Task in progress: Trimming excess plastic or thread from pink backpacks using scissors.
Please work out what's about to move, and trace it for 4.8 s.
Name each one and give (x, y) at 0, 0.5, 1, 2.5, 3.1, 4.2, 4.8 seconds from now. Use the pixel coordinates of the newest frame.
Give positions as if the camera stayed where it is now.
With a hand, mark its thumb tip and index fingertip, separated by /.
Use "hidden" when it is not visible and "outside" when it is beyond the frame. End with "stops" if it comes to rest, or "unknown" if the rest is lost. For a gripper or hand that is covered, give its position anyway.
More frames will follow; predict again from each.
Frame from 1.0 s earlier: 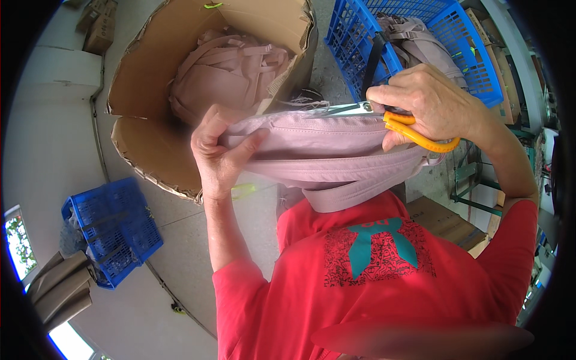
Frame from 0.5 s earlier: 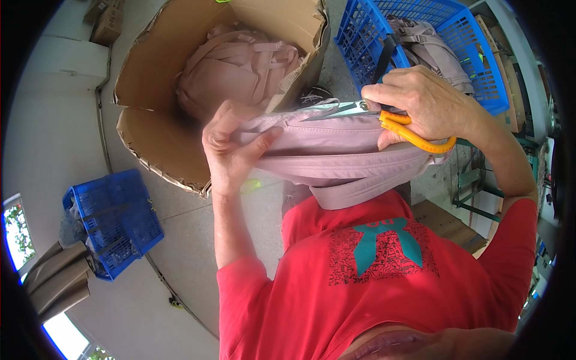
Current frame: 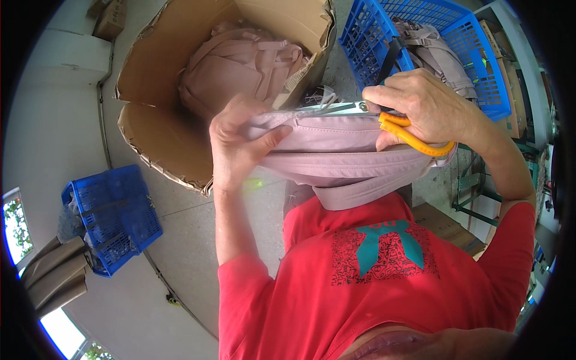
pink backpack: (340, 151) (340, 152) (336, 149) (393, 160) (376, 158) (375, 160) (379, 109)
orange-handled scissors: (383, 118) (376, 118) (374, 115) (365, 126) (396, 129) (400, 132) (479, 148)
left hand: (287, 133)/(273, 117) (296, 135)/(283, 111) (288, 129)/(269, 112) (336, 143)/(288, 80) (345, 132)/(301, 77) (356, 136)/(309, 75) (287, 88)/(276, 71)
right hand: (383, 148)/(382, 106) (376, 146)/(373, 105) (372, 144)/(376, 105) (364, 153)/(360, 117) (396, 165)/(380, 113) (397, 169)/(391, 120) (466, 150)/(472, 134)

